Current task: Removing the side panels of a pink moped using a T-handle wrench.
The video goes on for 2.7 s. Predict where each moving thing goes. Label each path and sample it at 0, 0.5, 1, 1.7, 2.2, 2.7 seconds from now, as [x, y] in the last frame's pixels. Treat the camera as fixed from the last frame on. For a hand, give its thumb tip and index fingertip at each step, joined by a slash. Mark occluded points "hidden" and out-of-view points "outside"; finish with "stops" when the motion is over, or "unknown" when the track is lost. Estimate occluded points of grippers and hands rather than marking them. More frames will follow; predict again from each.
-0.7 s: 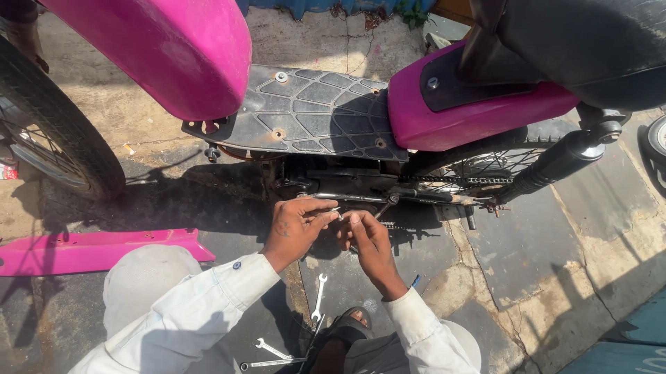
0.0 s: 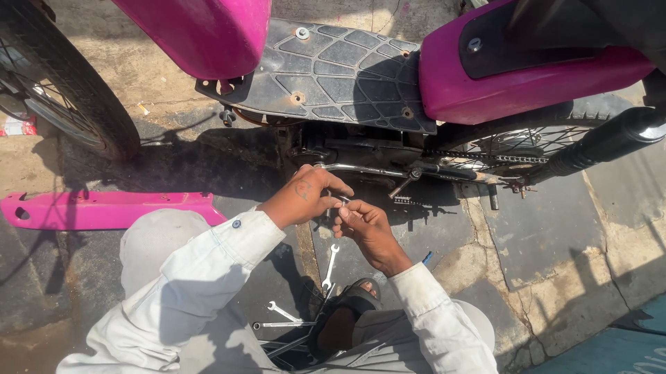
small metal bolt: [344, 201] [318, 255] [336, 115] hidden hidden hidden
left hand: [337, 205]/[347, 190] [294, 211]/[320, 185] [307, 121]/[292, 107] [270, 123]/[289, 112] [263, 114]/[284, 106] [316, 107]/[309, 116]
right hand: [345, 208]/[337, 210] [308, 258]/[316, 255] [334, 117]/[332, 116] [301, 37]/[307, 35] [308, 37]/[310, 29] [302, 41]/[307, 39]

